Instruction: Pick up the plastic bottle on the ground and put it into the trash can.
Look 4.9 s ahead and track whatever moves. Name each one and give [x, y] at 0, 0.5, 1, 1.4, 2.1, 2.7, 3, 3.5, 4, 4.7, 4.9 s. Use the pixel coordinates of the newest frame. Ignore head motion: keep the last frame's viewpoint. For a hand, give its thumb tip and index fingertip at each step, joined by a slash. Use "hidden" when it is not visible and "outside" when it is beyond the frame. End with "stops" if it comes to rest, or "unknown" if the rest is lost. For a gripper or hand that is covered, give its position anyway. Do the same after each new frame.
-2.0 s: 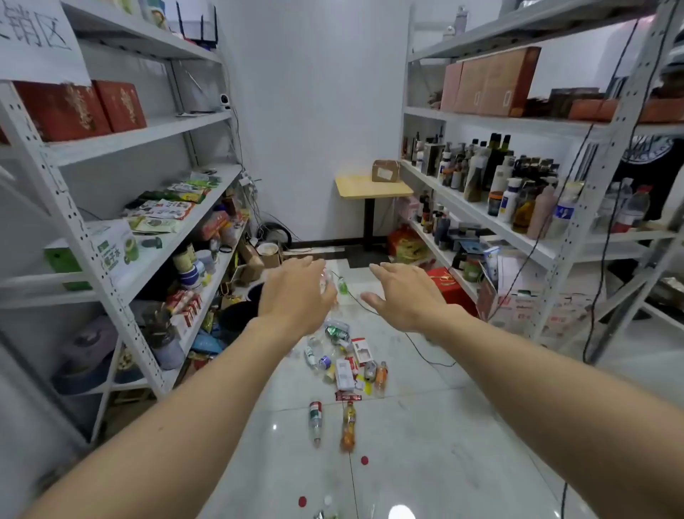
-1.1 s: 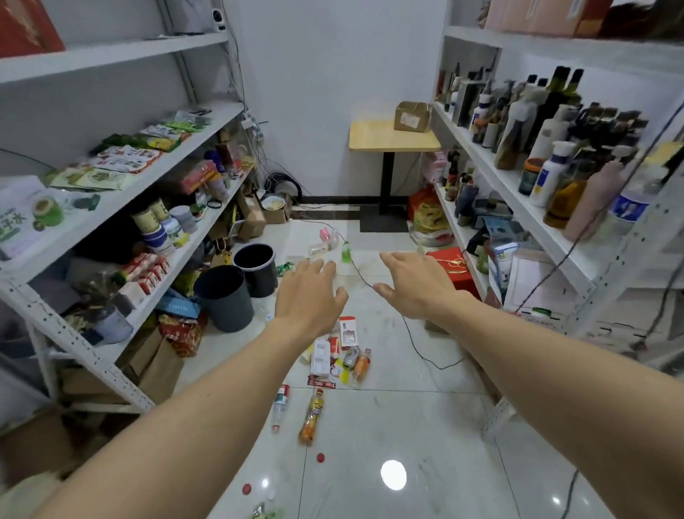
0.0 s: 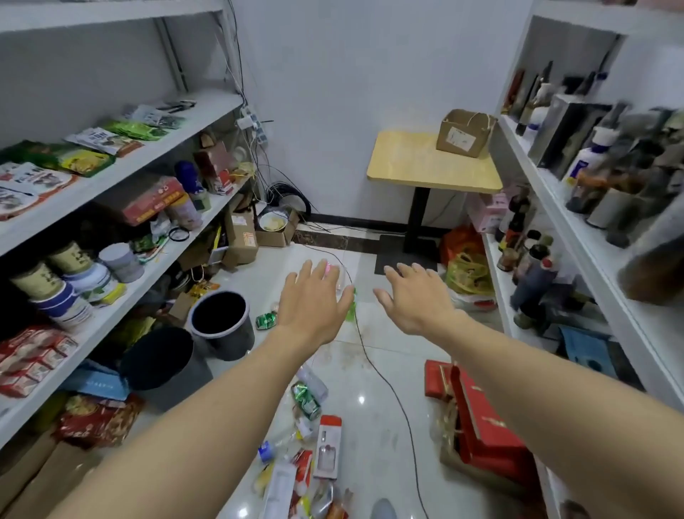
green tea bottle with green cap: [351, 309] [351, 309] [351, 309] [351, 309] [351, 309] [349, 307] [345, 299] [340, 289] [337, 284] [293, 276] [276, 279]
clear bottle with green and red label: hidden hidden hidden hidden [321, 292] [321, 292] [321, 292] [320, 293] [316, 290] [264, 283] [246, 287]
left hand: [348, 282]/[334, 267] [370, 218]/[360, 210] [345, 201]/[339, 197] [331, 220]/[325, 217] [333, 280]/[328, 276] [330, 290]/[326, 284] [329, 290]/[325, 283] [323, 296]/[322, 283] [317, 293]/[317, 279] [269, 284]/[261, 272] [250, 290]/[241, 278]
right hand: [377, 285]/[388, 271] [386, 219]/[390, 211] [354, 207]/[359, 203] [344, 224]/[349, 221] [344, 285]/[346, 276] [344, 304]/[349, 291] [341, 299]/[345, 286] [335, 289]/[340, 277] [332, 285]/[336, 272] [290, 279]/[290, 264] [273, 282]/[272, 267]

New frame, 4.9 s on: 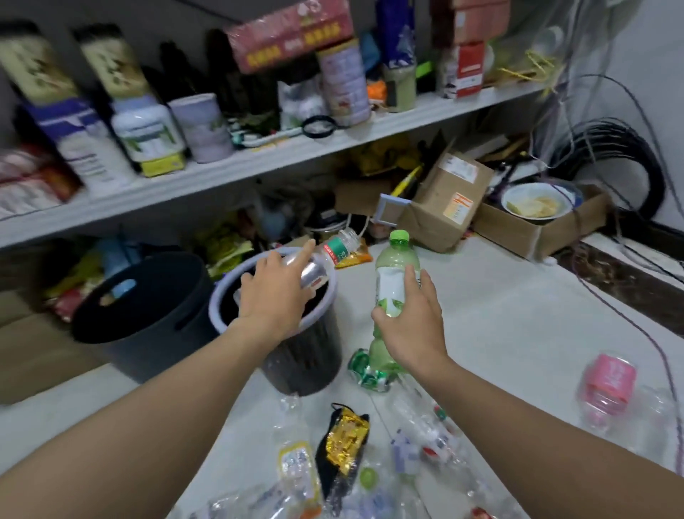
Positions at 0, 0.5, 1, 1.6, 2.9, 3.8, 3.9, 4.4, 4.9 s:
green tea bottle with green cap: [393, 300] [214, 296] [160, 297] [131, 290] hidden hidden hidden hidden hidden
clear bottle with green and red label: [308, 269] [146, 271] [133, 286] hidden hidden hidden hidden hidden hidden
clear unlabeled bottle with blue neck ring: [644, 423] [644, 423] [644, 423] [644, 423] [644, 423] [644, 423] [644, 423] [644, 423] [680, 411]
left hand: [313, 281]/[309, 237] [158, 280]/[143, 238] [143, 294]/[130, 258] [95, 291]/[84, 267] [363, 302]/[358, 272] [571, 395]/[559, 360] [577, 398]/[566, 364] [588, 403]/[577, 370] [611, 412]/[599, 374]
right hand: [378, 302]/[411, 258] [215, 295]/[253, 250] [169, 291]/[207, 255] [134, 278]/[174, 250] [406, 318]/[421, 289] [634, 425]/[653, 405] [646, 431]/[665, 411] [621, 434]/[658, 413] [643, 424]/[677, 404]

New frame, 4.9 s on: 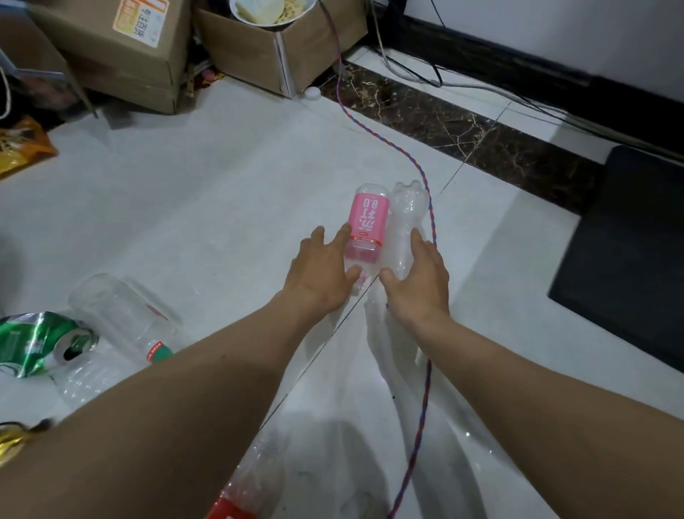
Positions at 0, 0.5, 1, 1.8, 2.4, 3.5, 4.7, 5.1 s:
bottle with pink label: [367, 229] [366, 224] [245, 179] hidden hidden hidden hidden hidden
clear unlabeled bottle with blue neck ring: [404, 238] [416, 246] [324, 211] hidden hidden hidden hidden hidden
left hand: [359, 263]/[345, 219] [368, 269]/[362, 218] [244, 241]/[231, 171] unknown
right hand: [389, 263]/[418, 224] [404, 268]/[434, 231] [296, 246]/[333, 194] unknown

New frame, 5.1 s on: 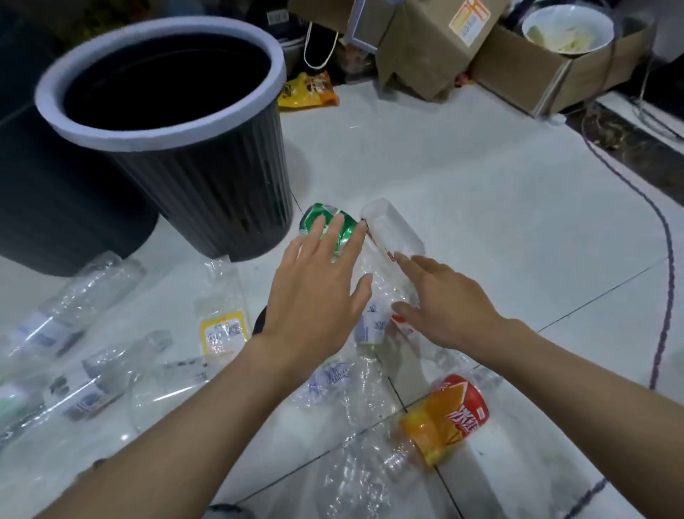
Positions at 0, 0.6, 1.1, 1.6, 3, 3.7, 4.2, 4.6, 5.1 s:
ribbed clear bottle with red and white label: [398, 303] [396, 297] [439, 234] [473, 224] [372, 29] outside outside outside outside
clear bottle with green and red label: [395, 233] [395, 233] [395, 233] [404, 239] [264, 48] outside outside outside hidden
left hand: [365, 269]/[352, 224] [369, 281]/[357, 238] [403, 264]/[391, 216] [441, 255]/[408, 212] [322, 126]/outside outside outside outside outside
right hand: [391, 298]/[395, 243] [399, 314]/[402, 266] [432, 264]/[452, 215] [466, 248]/[490, 209] [355, 71]/outside outside outside outside outside

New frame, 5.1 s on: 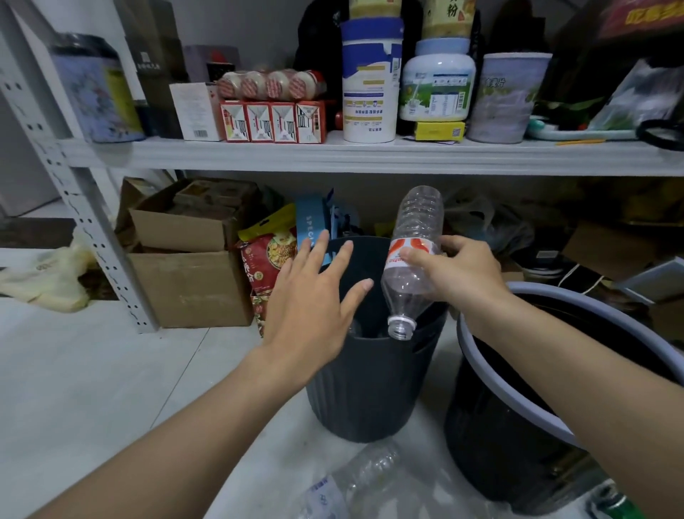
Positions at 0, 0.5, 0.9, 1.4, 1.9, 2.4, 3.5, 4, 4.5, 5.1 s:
left hand: [368, 277]/[347, 231] [384, 293]/[365, 243] [468, 314]/[445, 257] outside outside outside outside outside outside outside
right hand: [402, 245]/[422, 234] [408, 265]/[426, 242] [489, 310]/[490, 264] outside outside outside outside outside outside outside

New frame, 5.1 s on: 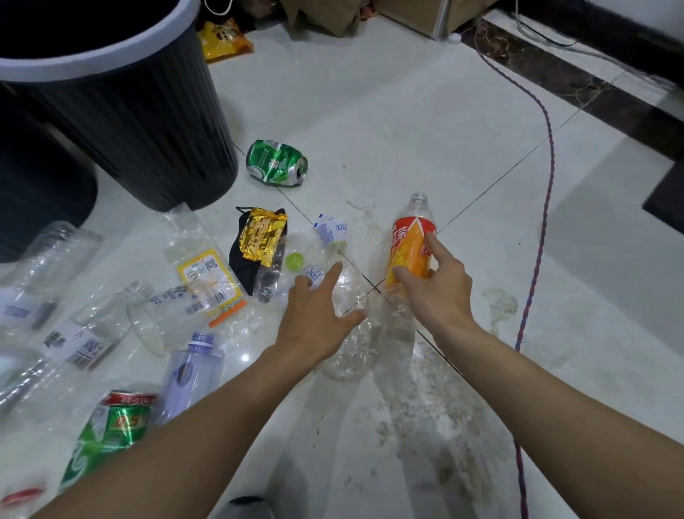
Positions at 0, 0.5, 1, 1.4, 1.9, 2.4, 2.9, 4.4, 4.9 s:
iced tea bottle with orange and red label: [409, 260] [417, 264] [422, 267] [428, 208] [333, 67] outside outside outside outside
crumpled clear bottle with yellow-green neck ring: [347, 318] [349, 318] [351, 311] [345, 229] [198, 109] outside outside outside hidden
left hand: [368, 306]/[337, 257] [352, 323]/[334, 277] [354, 321]/[340, 276] [351, 264]/[326, 203] [216, 152]/[156, 49] outside outside outside outside
right hand: [399, 262]/[426, 226] [406, 266]/[438, 231] [410, 267]/[444, 233] [415, 216]/[454, 167] [319, 88]/[369, 6] outside outside outside outside

